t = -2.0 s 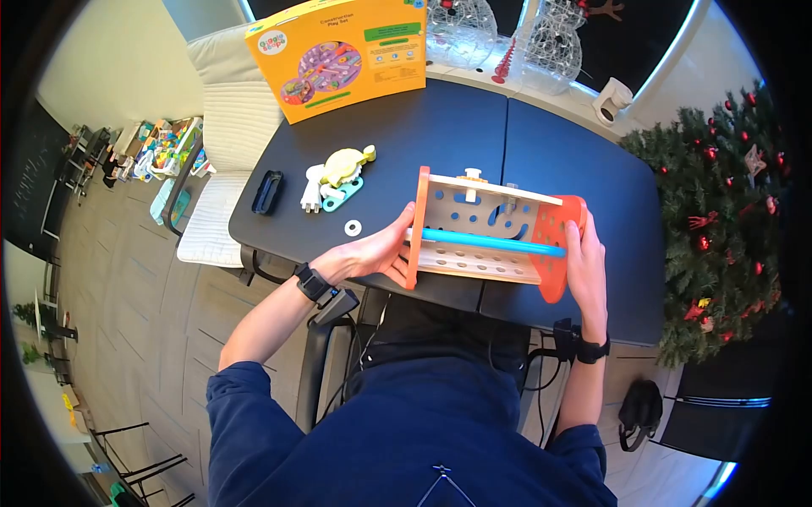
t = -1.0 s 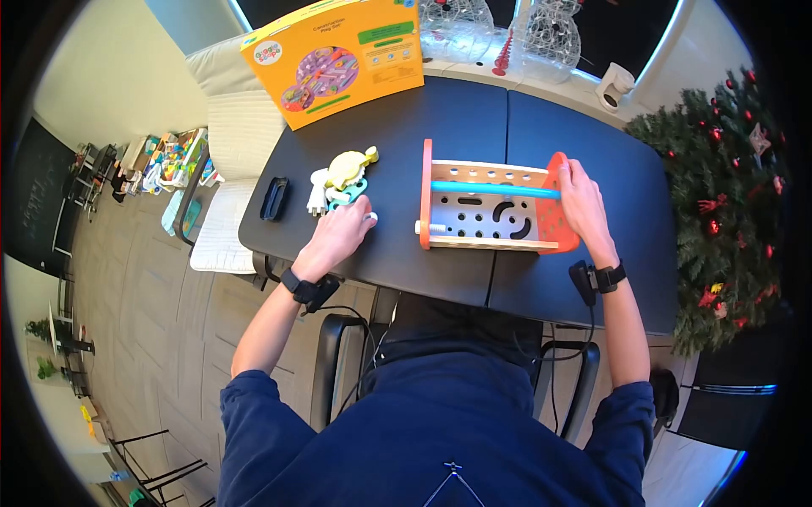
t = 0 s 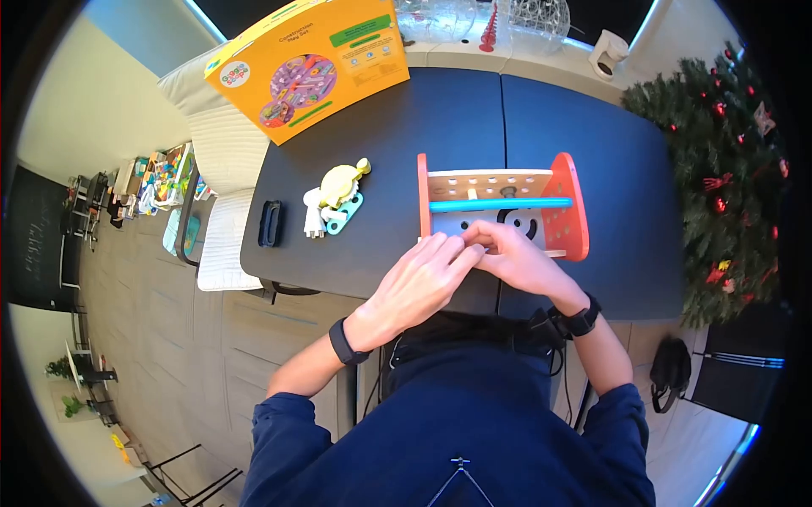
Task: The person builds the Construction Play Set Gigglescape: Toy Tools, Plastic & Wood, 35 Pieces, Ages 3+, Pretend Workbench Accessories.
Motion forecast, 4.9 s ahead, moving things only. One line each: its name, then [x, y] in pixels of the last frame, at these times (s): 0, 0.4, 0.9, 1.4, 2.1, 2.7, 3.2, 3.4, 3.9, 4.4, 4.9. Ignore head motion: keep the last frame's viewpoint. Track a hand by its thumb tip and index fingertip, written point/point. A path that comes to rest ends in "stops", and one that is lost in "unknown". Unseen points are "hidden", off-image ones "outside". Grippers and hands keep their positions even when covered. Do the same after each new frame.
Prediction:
white toy nut: [462, 245] [465, 239] [444, 241] hidden hidden hidden hidden hidden hidden hidden hidden
left hand: [459, 268]/[476, 252] [403, 230]/[403, 226] [417, 241]/[415, 258] [404, 237]/[409, 248] [408, 240]/[408, 258] [411, 245]/[411, 252] [411, 245]/[407, 253] [409, 241]/[410, 242] [407, 237]/[410, 244] [411, 241]/[410, 239] [408, 236]/[412, 237]
right hand: [465, 256]/[461, 246] [469, 243]/[472, 234] [450, 244]/[456, 237] [439, 247]/[439, 234] [440, 247]/[439, 235] stops

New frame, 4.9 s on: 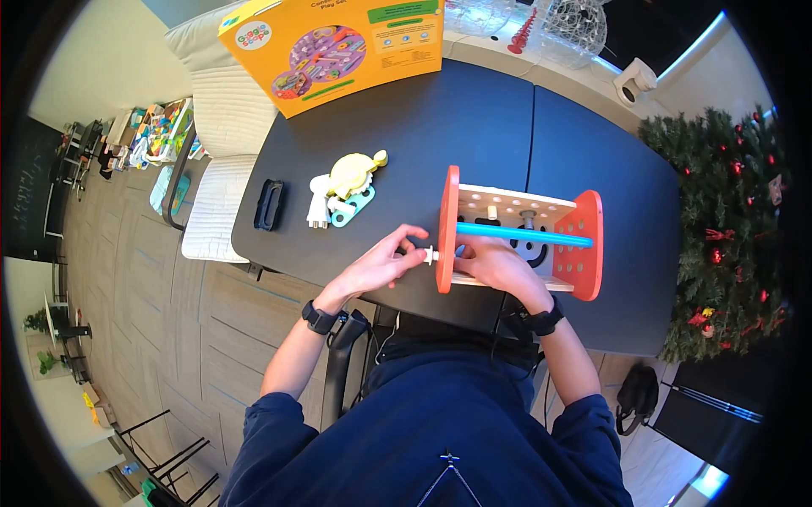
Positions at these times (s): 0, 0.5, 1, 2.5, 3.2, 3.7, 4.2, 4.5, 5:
left hand: [422, 245]/[424, 245] [423, 245]/[421, 254] [427, 251]/[422, 266] [432, 257]/[428, 254] [430, 251]/[427, 251] [430, 245]/[425, 244] [432, 254]/[427, 254] [433, 249]/[429, 256] [434, 251]/[431, 265]

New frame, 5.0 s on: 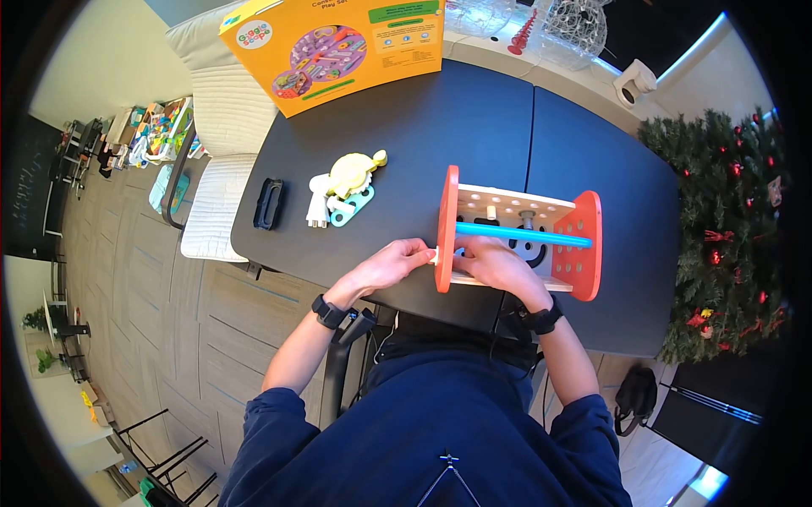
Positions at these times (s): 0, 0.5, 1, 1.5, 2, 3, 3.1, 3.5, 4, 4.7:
wooden toy toolbox with red ends: [519, 236] [522, 238] [518, 237] [536, 214] [541, 222] [522, 218] stops
white toy bolt: [434, 256] [437, 256] [449, 174] stops
white toy bolt: hidden hidden hidden hidden hidden hidden hidden [365, 193] [577, 254] [599, 257]
left hand: [433, 250]/[430, 265] [432, 247]/[430, 255] [433, 216]/[451, 223] [415, 172]/[445, 168] [450, 215]/[451, 175] [342, 212]/[350, 201] [346, 209]/[349, 200] [367, 198]/[358, 187] [555, 259]/[549, 240] [579, 245]/[583, 234]
right hand: [450, 259]/[450, 248] [480, 261]/[477, 254] [596, 244]/[577, 256] [650, 230]/[607, 211] [627, 252]/[611, 223] [600, 276]/[599, 257] [601, 276]/[600, 257] [608, 276]/[608, 259] [598, 286]/[609, 266] [617, 265]/[615, 250]

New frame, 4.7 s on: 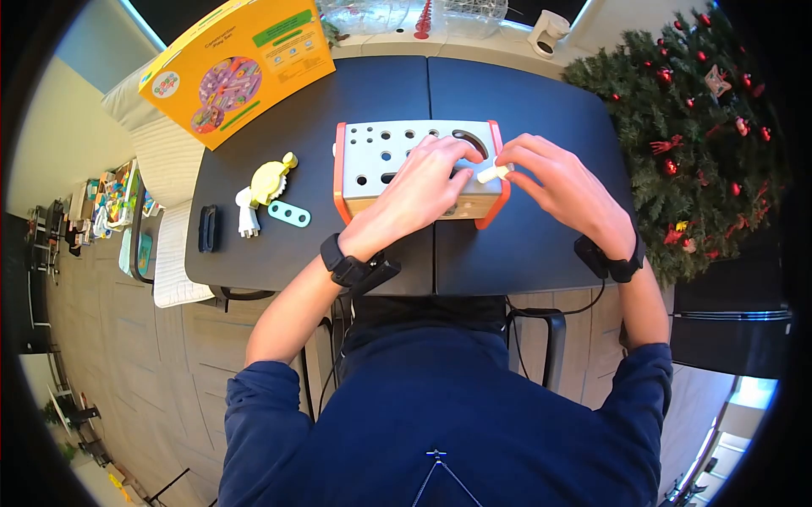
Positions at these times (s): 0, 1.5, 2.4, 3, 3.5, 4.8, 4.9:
left hand: [471, 171]/[474, 160] [487, 177]/[488, 116] [491, 178]/[494, 103] [484, 176]/[489, 104] [491, 188]/[494, 107] [495, 192]/[493, 134] [493, 189]/[492, 138]
right hand: [516, 175]/[507, 161] [486, 163]/[492, 154] [489, 167]/[496, 160] [492, 167]/[501, 164] [483, 171]/[483, 161] stops

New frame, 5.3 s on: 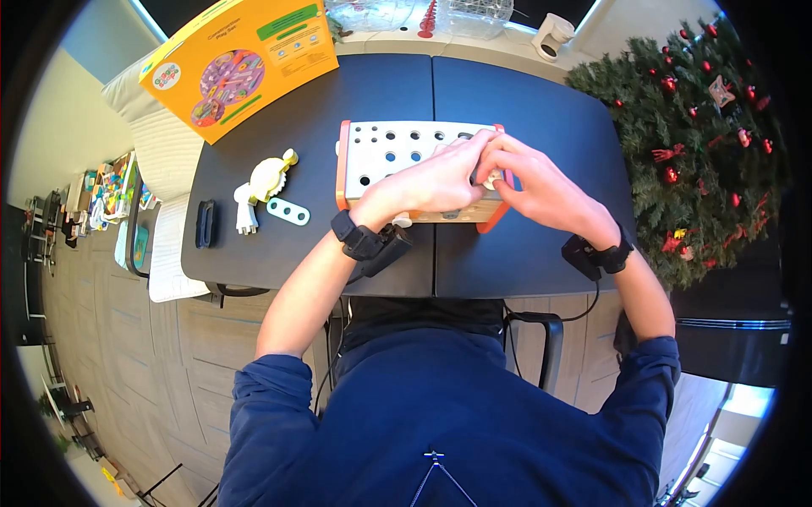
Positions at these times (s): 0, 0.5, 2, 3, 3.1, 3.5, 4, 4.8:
yellow toy saw with white mount: [265, 181] [265, 181] [265, 181] [265, 181] [265, 181] [265, 181] [287, 166] [310, 83]
left hand: [492, 193]/[499, 137] [477, 183]/[501, 143] [483, 189]/[505, 131] [487, 195]/[505, 127] [486, 196]/[506, 130] [490, 198]/[512, 138] [287, 172]/[298, 157] [316, 105]/[304, 81]
right hand: [494, 183]/[491, 178] [496, 178]/[505, 169] [491, 174]/[497, 169] [490, 182]/[495, 169] [492, 182]/[496, 171] [491, 178]/[500, 173] [497, 185]/[522, 186] [436, 144]/[450, 147]

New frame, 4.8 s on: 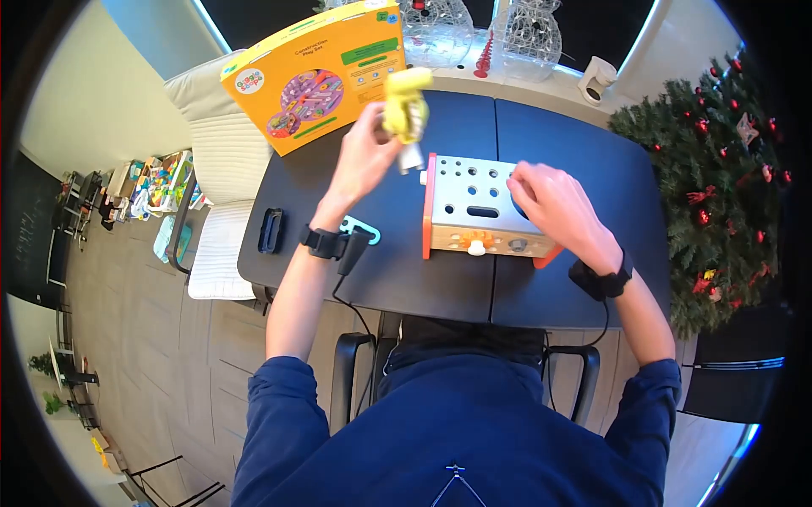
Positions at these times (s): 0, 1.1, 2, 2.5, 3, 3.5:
yellow toy saw with white mount: [406, 114] [454, 166] stops
teal three-hole strip: [362, 231] hidden [362, 233] [407, 187] [455, 211] [454, 211]
left hand: [406, 135]/[395, 110] [456, 177]/[454, 118] [346, 236]/[361, 222] [405, 203]/[402, 181] [434, 221]/[448, 189] [440, 222]/[439, 202]
right hand: [515, 182]/[524, 186] [499, 158]/[470, 130] [493, 168]/[465, 134] [490, 173]/[465, 134] [474, 139]/[467, 135] [456, 137]/[466, 139]

